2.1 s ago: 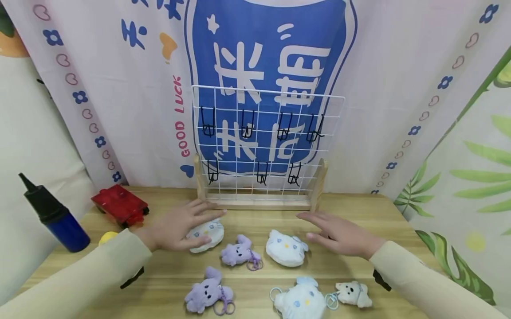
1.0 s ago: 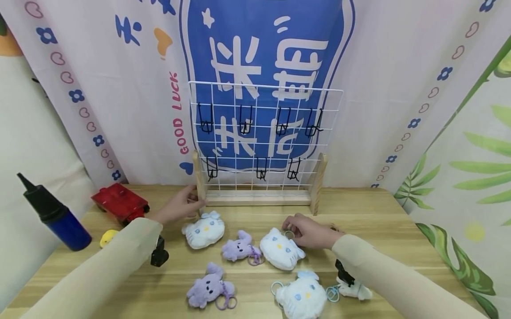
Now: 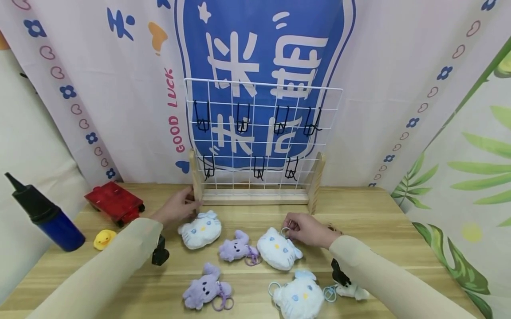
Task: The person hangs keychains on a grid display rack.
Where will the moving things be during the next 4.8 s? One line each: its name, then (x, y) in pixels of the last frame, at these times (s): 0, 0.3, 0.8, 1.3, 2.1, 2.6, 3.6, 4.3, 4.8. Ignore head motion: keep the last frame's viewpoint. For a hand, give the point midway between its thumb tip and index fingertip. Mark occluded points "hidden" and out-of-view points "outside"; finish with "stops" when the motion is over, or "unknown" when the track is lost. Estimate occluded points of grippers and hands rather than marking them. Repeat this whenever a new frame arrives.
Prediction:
white and blue cat plush keychain: (278, 250) (278, 250) (277, 249) (275, 249) (247, 190) (220, 167) (203, 161) stops
right hand: (279, 231) (280, 226) (277, 219) (269, 214) (242, 159) (217, 125) (199, 129) (205, 135) (216, 171)

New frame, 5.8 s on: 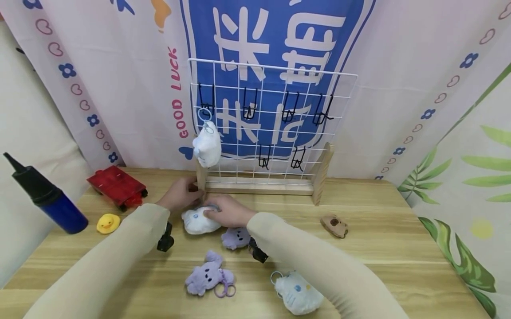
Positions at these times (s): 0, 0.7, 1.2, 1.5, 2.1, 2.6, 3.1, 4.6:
white and blue cat plush keychain: (201, 221) (207, 233) (209, 239) (210, 239) (212, 240) (214, 239) (213, 240) (228, 198)
right hand: (198, 209) (198, 216) (193, 217) (191, 217) (198, 219) (205, 214) (206, 208) (225, 168)

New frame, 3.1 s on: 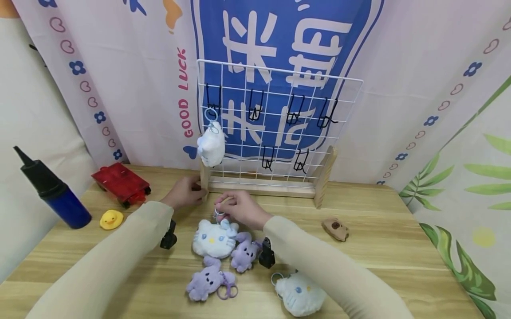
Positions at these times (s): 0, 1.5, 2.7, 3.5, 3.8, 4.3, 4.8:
white and blue cat plush keychain: (215, 239) (232, 198) (246, 147) (252, 151) stops
right hand: (210, 207) (230, 168) (252, 121) (257, 127) (265, 138) (267, 205) (266, 270)

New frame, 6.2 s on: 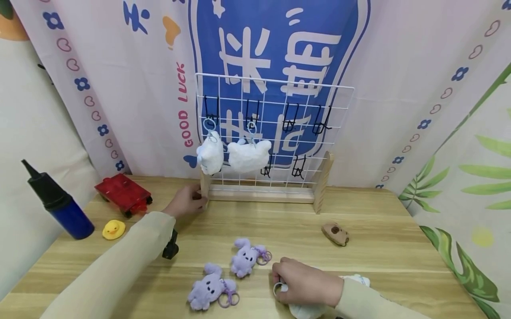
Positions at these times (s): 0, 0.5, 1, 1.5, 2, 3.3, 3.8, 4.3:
white and blue cat plush keychain: (306, 310) (305, 304) (306, 299) (300, 290) (296, 225) (283, 165) (285, 163) (287, 159)
right hand: (270, 288) (266, 287) (269, 270) (275, 249) (295, 189) (293, 130) (290, 130) (287, 134)

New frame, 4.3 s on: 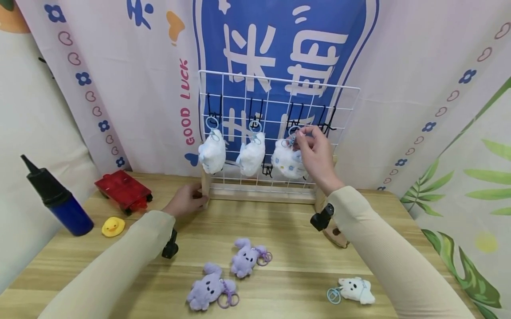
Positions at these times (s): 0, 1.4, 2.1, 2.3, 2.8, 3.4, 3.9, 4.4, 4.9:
brown plush keychain: (336, 236) (336, 236) (339, 237) (337, 237) (335, 236) (335, 235) (335, 233) (334, 230) (331, 220)
right hand: (291, 134) (327, 206) (340, 236) (337, 237) (334, 240) (337, 238) (339, 232) (337, 226) (332, 213)

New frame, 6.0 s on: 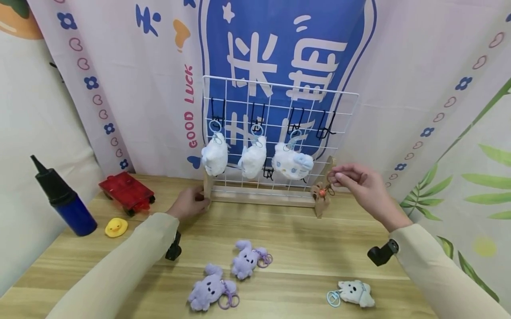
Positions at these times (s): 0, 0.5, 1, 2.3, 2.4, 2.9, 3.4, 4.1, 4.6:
brown plush keychain: (321, 197) (328, 178) (327, 161) (319, 155) stops
right hand: (327, 174) (332, 151) (334, 133) (334, 145) (334, 148) (288, 206) (265, 255) (261, 260) (261, 247)

